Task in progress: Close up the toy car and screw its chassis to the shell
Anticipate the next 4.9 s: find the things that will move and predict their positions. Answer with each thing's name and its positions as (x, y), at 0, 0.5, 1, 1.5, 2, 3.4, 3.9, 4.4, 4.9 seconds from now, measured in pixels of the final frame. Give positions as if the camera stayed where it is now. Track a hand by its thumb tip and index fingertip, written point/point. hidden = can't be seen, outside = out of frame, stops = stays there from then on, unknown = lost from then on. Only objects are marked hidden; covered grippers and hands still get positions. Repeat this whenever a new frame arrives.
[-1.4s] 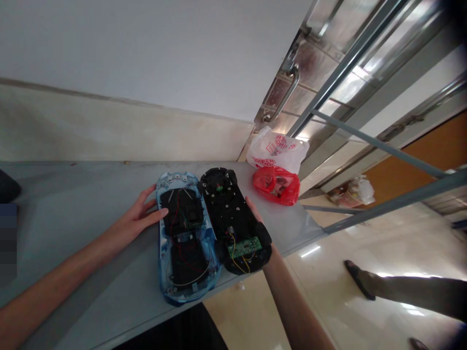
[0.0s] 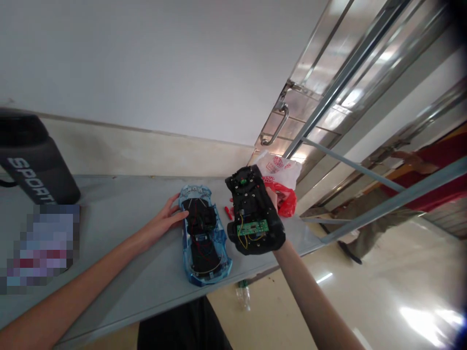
black toy car chassis: (228, 225) (206, 230) (205, 237) stops

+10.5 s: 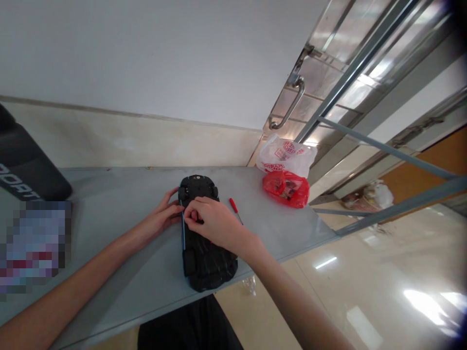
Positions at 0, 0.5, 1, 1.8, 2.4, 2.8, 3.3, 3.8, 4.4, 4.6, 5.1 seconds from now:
small red-handled screwdriver: (236, 209) (236, 209) (233, 203) (243, 202) (234, 199) (234, 200) (235, 202) (237, 206) (233, 204) stops
left hand: (185, 207)/(184, 189) (186, 207)/(184, 189) (187, 207)/(185, 188) (187, 214)/(183, 187) stops
right hand: (189, 219)/(189, 222) (195, 212)/(190, 208) (233, 202)/(228, 193) (244, 196)/(241, 189) (240, 198)/(239, 190) (236, 195)/(237, 191) (229, 195)/(233, 195) (231, 200)/(230, 198) (231, 203)/(224, 195) (232, 199)/(227, 194) (229, 198)/(224, 192)

